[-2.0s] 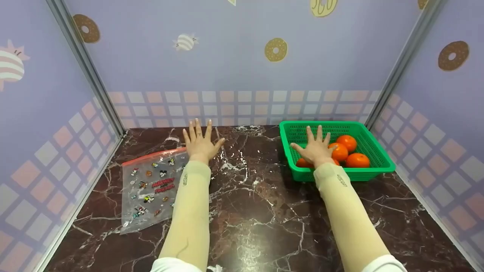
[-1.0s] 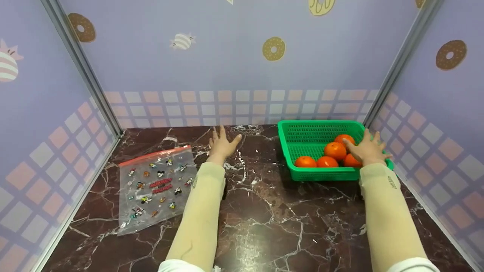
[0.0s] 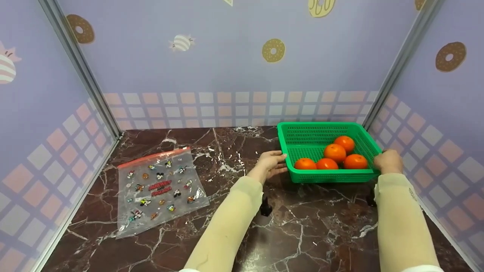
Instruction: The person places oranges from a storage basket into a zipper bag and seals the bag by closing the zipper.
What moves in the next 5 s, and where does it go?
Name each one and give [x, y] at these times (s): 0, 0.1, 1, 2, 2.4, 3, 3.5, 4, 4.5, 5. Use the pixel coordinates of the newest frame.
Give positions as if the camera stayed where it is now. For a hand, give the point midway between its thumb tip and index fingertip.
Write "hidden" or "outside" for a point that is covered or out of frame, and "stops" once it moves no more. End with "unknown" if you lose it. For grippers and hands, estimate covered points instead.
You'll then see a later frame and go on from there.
green plastic basket: [331, 151] [331, 151] [314, 156] [278, 170] [268, 175] stops
orange: [305, 165] [305, 165] [285, 172] [248, 190] [237, 195] stops
orange: [327, 165] [327, 165] [309, 172] [273, 190] [263, 195] stops
orange: [335, 153] [335, 153] [319, 159] [286, 172] [277, 177] stops
orange: [355, 162] [355, 162] [340, 170] [306, 185] [297, 190] stops
left hand: [281, 150] [281, 150] [262, 153] [220, 167] [208, 172] [208, 172] [188, 166] [165, 167] [167, 175] [171, 183]
right hand: [379, 152] [379, 152] [363, 156] [327, 168] [318, 170] stops

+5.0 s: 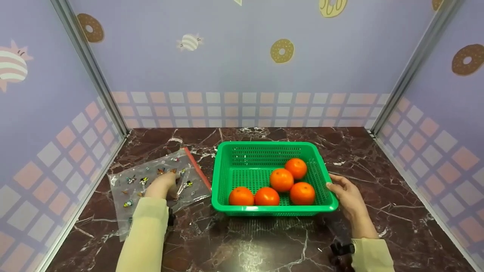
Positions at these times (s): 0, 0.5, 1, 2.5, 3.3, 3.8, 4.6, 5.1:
clear zipper bag with red seal: [157, 190] [157, 189] [158, 188] [165, 177] [179, 174] [186, 175] [194, 169] [200, 172]
left hand: [176, 183] [175, 178] [194, 167] [187, 156] [198, 156] [201, 159] [178, 153] [194, 154]
right hand: [324, 175] [324, 175] [325, 175] [324, 176] [251, 162] [215, 169] [236, 168] [235, 168]

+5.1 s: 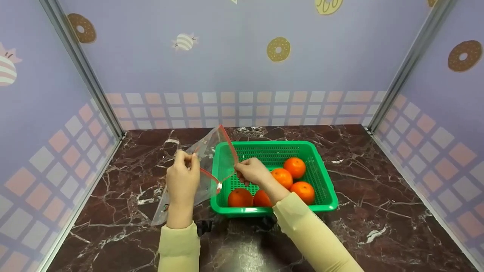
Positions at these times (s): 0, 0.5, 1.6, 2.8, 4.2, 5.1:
orange: [240, 199] [240, 199] [238, 199] [250, 164] [211, 173] [197, 179]
left hand: [191, 155] [194, 155] [195, 156] [195, 156] [194, 156] [180, 154]
right hand: [234, 169] [237, 168] [229, 194] [246, 155] [220, 156] [229, 157]

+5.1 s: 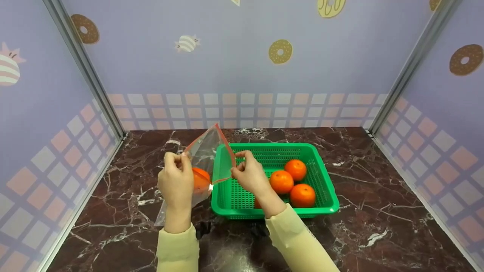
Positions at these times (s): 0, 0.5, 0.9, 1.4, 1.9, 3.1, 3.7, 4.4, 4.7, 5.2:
orange: [259, 203] [259, 203] [259, 203] [259, 203] [264, 200] [259, 179] [236, 163] [207, 172] [201, 180] [202, 181]
right hand: [231, 158] [232, 159] [238, 165] [249, 181] [251, 197] [251, 171] [229, 157] [215, 161] [227, 159] [245, 158]

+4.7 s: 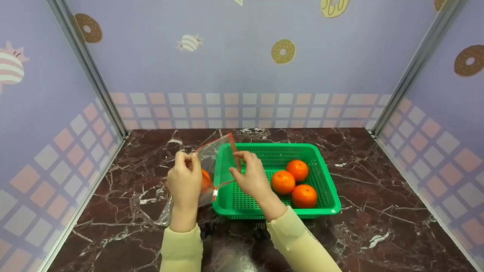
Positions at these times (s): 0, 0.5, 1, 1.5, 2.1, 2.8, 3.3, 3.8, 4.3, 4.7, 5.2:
orange: [283, 182] [283, 182] [282, 182] [281, 181] [278, 188] [274, 184] [268, 174] [257, 163] [228, 161] [218, 162] [215, 168]
right hand: [229, 159] [247, 158] [260, 167] [267, 173] [268, 186] [265, 177] [262, 164] [252, 155] [221, 156] [212, 157] [228, 159]

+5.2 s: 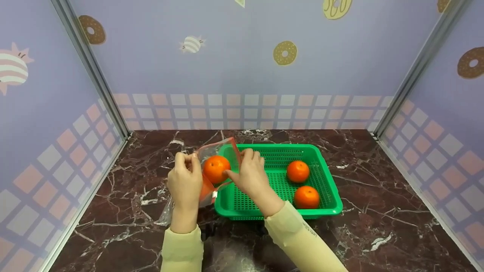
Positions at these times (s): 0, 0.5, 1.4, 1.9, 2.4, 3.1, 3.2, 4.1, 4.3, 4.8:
orange: [204, 187] [199, 190] [193, 199] [201, 200] stops
orange: [216, 169] [210, 168] [199, 176] [205, 175] stops
orange: [306, 198] [306, 198] [306, 198] [306, 198] [306, 198] [306, 198] [306, 198] [303, 196] [301, 194] [296, 187]
left hand: [191, 155] [183, 154] [177, 154] [193, 153] stops
right hand: [230, 160] [228, 170] [223, 163] [232, 167] [251, 165] [287, 177] [290, 180] [295, 191] [294, 188] [288, 179]

